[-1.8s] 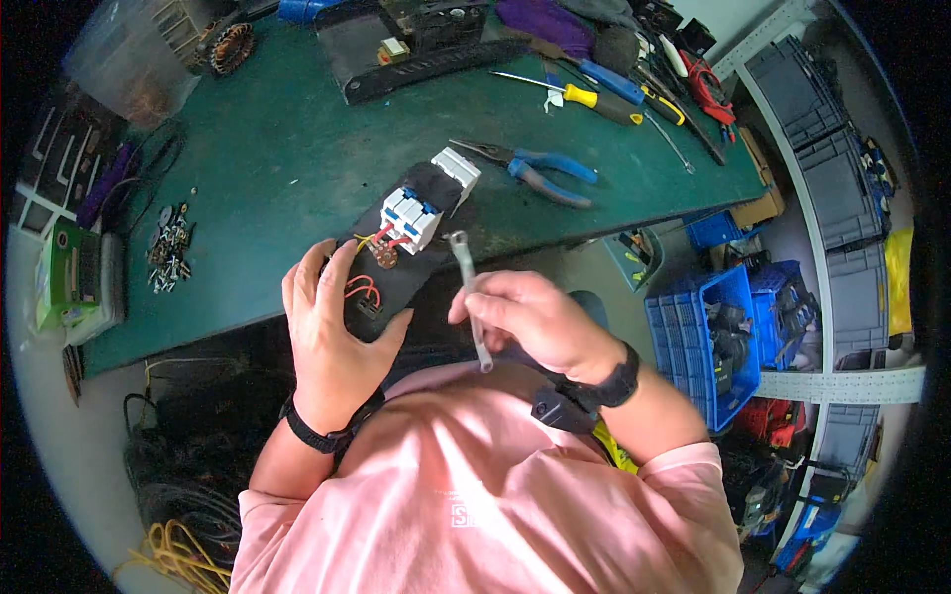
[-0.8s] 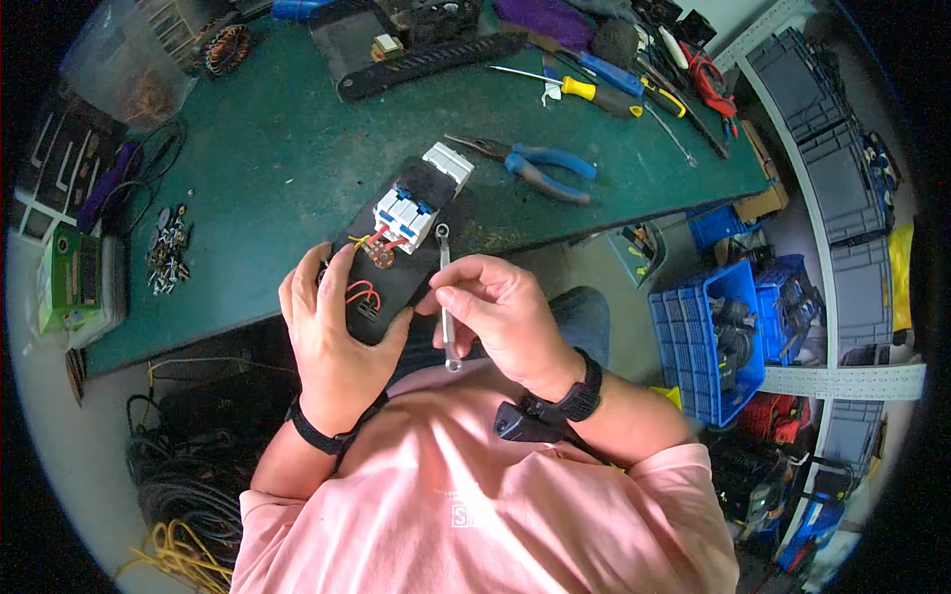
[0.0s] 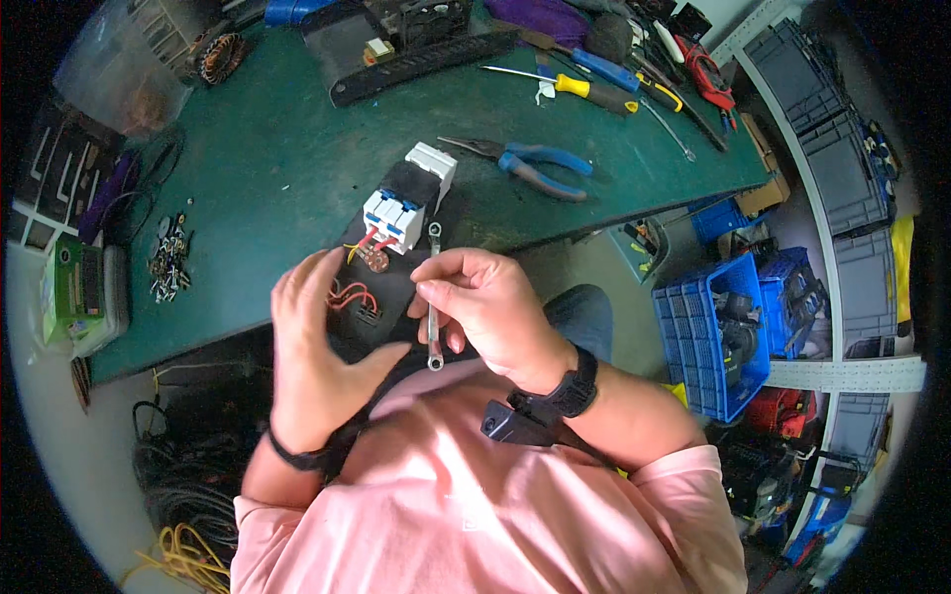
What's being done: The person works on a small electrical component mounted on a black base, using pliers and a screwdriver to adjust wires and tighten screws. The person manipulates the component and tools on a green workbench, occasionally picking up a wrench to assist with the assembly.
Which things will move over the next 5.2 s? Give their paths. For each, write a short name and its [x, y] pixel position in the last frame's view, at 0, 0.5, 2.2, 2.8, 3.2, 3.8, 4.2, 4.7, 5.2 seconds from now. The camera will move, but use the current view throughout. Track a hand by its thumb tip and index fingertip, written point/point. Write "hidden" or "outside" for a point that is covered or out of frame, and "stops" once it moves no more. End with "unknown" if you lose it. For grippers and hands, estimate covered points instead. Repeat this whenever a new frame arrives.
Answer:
black panel with white circuit breaker and wires: [388, 239] [387, 269] [388, 264] [388, 257] [385, 237] [380, 244] [382, 244] [388, 239] [384, 236]
silver double ring wrench: [434, 296] [451, 298] [445, 231] [532, 179] [575, 110] [572, 164] [456, 236] [478, 278] [474, 256]
left hand: [384, 338]/[335, 254] [436, 189]/[396, 172] [430, 188]/[401, 162] [430, 194]/[402, 170] [435, 178]/[390, 146] [244, 314]/[268, 336] [373, 350]/[388, 335] [387, 363]/[388, 347] [377, 333]/[395, 333]
right hand: [421, 280]/[411, 278] [435, 278]/[418, 278] [483, 250]/[467, 261] [550, 196]/[539, 182] [591, 118]/[584, 114] [586, 173]/[582, 167] [481, 244]/[479, 229] [480, 265]/[462, 276] [488, 262]/[472, 251]

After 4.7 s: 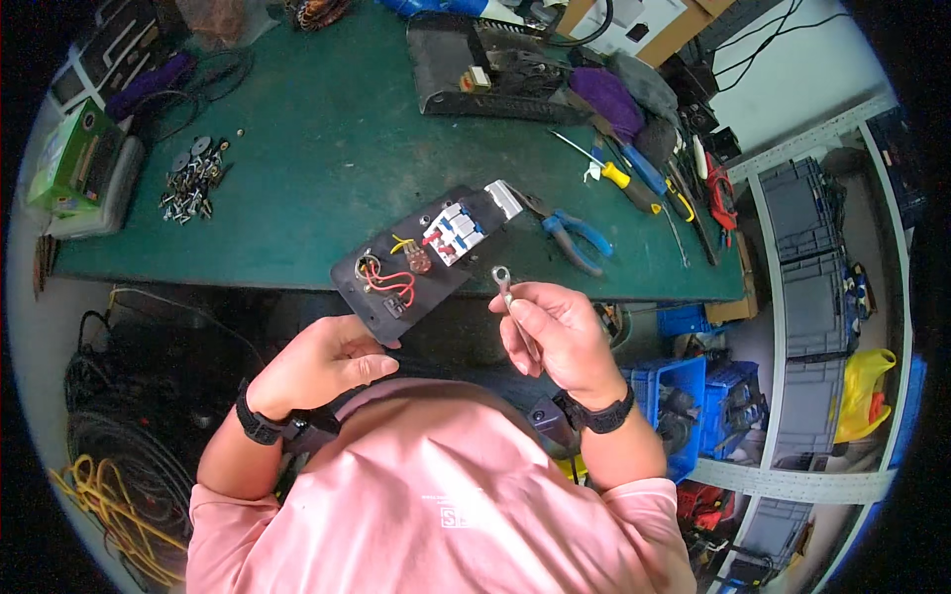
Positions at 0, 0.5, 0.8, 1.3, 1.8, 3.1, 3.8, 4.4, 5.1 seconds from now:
black panel with white circuit breaker and wires: [428, 252] [428, 249] [428, 249] [425, 248] [427, 248] [422, 245] [422, 246] [442, 198] [515, 206]
silver double ring wrench: [517, 315] [515, 295] [520, 284] [502, 300] [482, 317] [628, 212] [641, 216] stops
blue-handled needle-nose pliers: [559, 227] [559, 227] [559, 227] [559, 227] [559, 227] [559, 227] [561, 221] [575, 345] [544, 288]
left hand: [393, 365]/[392, 350] [398, 335]/[404, 339] [401, 344]/[402, 350] [387, 385]/[373, 377] [391, 324]/[390, 346] [385, 318]/[389, 344] [403, 311]/[408, 318] [385, 164]/[395, 209] [508, 156]/[502, 143]
right hand: [513, 304]/[490, 308] [514, 303]/[502, 289] [525, 299]/[519, 279] [500, 304]/[491, 301] [479, 277]/[464, 291] [624, 219]/[624, 217] [558, 241]/[570, 210] [573, 380]/[553, 367] [551, 334]/[539, 319]

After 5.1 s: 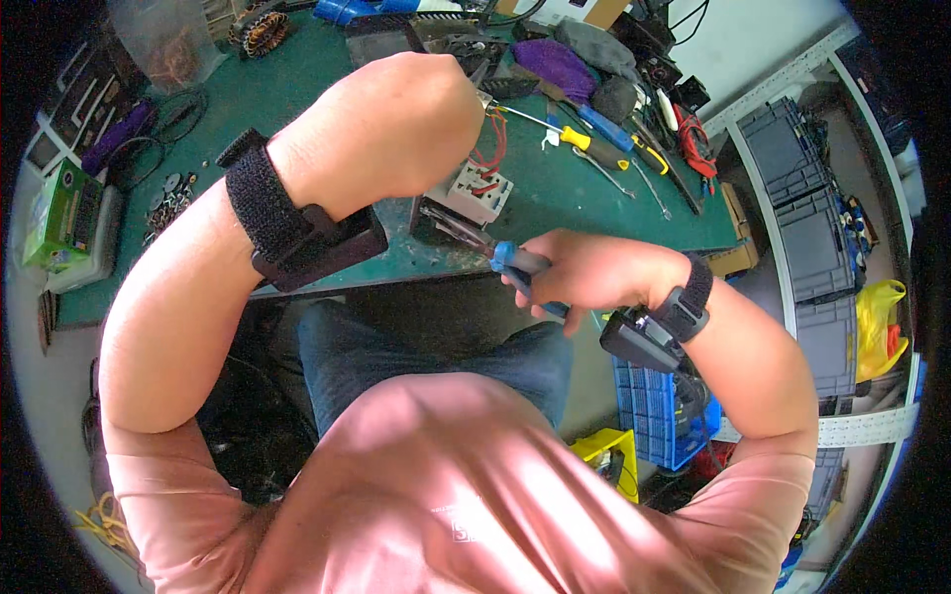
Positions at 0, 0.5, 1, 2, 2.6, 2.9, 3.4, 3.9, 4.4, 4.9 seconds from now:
black panel with white circuit breaker and wires: [470, 184] [466, 186] [468, 186] [471, 174] [344, 198] [348, 202] [349, 206] [349, 211] [247, 215] [246, 218]
blue-handled needle-nose pliers: [504, 257] [498, 254] [498, 255] [518, 270] [466, 249] [447, 248] [440, 256] [431, 263] [414, 286] [408, 300]
left hand: [443, 133]/[437, 124] [439, 125]/[433, 115] [442, 124]/[435, 116] [499, 122]/[496, 108] [308, 130]/[318, 141] [309, 129]/[325, 143] [308, 122]/[329, 140] [297, 139]/[332, 141] [161, 226]/[187, 177] [177, 238]/[206, 186]
right hand: [525, 304]/[513, 292] [517, 297]/[507, 287] [492, 291]/[505, 289] [513, 295]/[524, 316] [500, 283]/[526, 261] [477, 281]/[508, 261] [464, 291]/[501, 272] [462, 280]/[485, 251] [412, 312]/[425, 305] [409, 325]/[397, 321]

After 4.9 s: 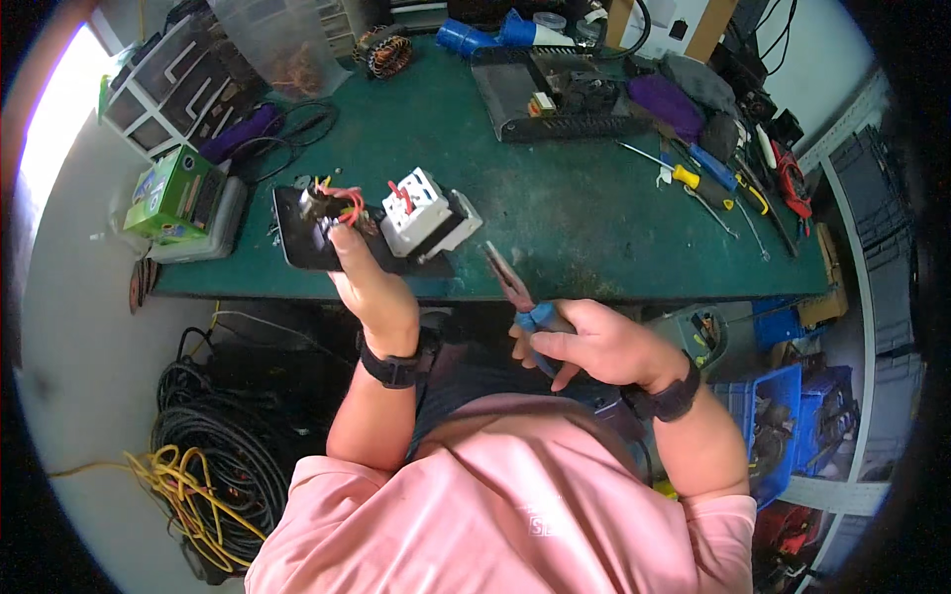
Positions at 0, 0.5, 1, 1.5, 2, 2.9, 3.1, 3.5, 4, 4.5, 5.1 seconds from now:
black panel with white circuit breaker and wires: [383, 226] [408, 263] [421, 277] [457, 266] [456, 247] [459, 260] [459, 260] [459, 246] [434, 245] [446, 264] [452, 249]
blue-handled needle-nose pliers: [533, 316] [622, 299] [591, 339] [590, 296] [562, 285] [584, 278] [584, 279] [602, 277] [602, 267] [588, 260] [600, 262]
left hand: [319, 235]/[346, 192] [446, 293]/[343, 219] [458, 311]/[369, 248] [516, 315]/[393, 218] [495, 291]/[396, 222] [522, 309]/[385, 218] [519, 309]/[383, 220] [446, 310]/[386, 186] [470, 309]/[363, 208] [519, 325]/[362, 224] [451, 325]/[375, 185]
right hand: [531, 339]/[517, 335] [626, 331]/[586, 304] [607, 366]/[589, 339] [609, 314]/[614, 287] [592, 306]/[599, 280] [592, 297]/[609, 271] [596, 294]/[608, 272] [623, 267]/[626, 249] [628, 270]/[627, 243] [609, 269]/[614, 239] [625, 248]/[623, 225]

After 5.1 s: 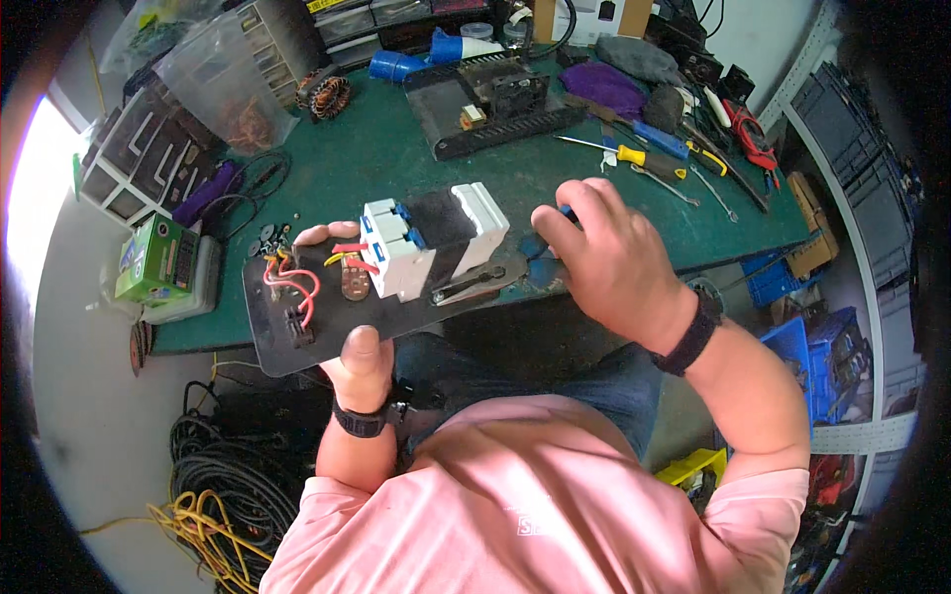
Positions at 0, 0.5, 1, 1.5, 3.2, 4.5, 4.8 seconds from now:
black panel with white circuit breaker and wires: [377, 275] [350, 279] [361, 286] [355, 282] [346, 282] [355, 271] [355, 272]
blue-handled needle-nose pliers: [536, 260] [537, 253] [524, 255] [519, 253] [516, 246] [531, 249] [529, 249]
left hand: [375, 342]/[311, 229] [400, 335]/[292, 260] [429, 335]/[297, 262] [418, 328]/[290, 256] [422, 330]/[280, 265] [406, 329]/[293, 249] [415, 325]/[296, 250]
right hand: [560, 241]/[551, 219] [564, 257]/[553, 226] [548, 260]/[543, 227] [545, 255]/[540, 231] [542, 251]/[536, 214] [561, 250]/[549, 220] [553, 252]/[546, 222]

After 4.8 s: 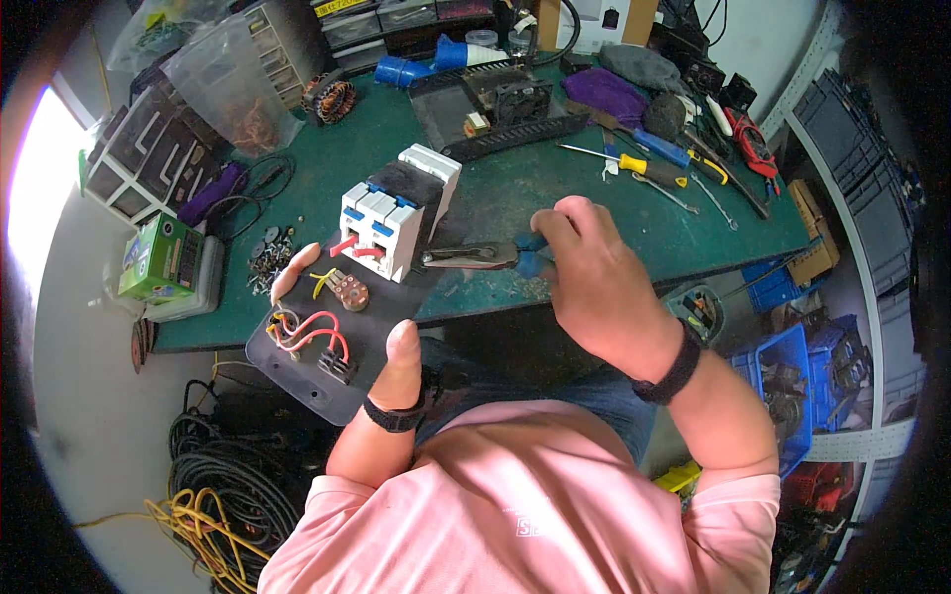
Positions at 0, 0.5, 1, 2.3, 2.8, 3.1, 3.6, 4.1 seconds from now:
black panel with white circuit breaker and wires: [360, 276] [359, 282] [374, 245] [374, 253] [354, 255] [359, 270] [359, 283] [373, 259]
blue-handled needle-nose pliers: [529, 255] [521, 259] [533, 237] [526, 257] [541, 243] [525, 250] [510, 257] [527, 260]
left hand: [417, 329]/[301, 253] [424, 329]/[299, 257] [358, 292]/[319, 214] [360, 298]/[319, 221] [356, 298]/[297, 241] [402, 324]/[296, 253] [426, 315]/[288, 269] [354, 312]/[317, 218]
right hand: [553, 259]/[546, 229] [547, 261]/[544, 235] [565, 222]/[552, 198] [548, 247]/[543, 227] [565, 242]/[560, 217] [545, 254]/[545, 226] [533, 263]/[533, 239] [551, 244]/[545, 229]

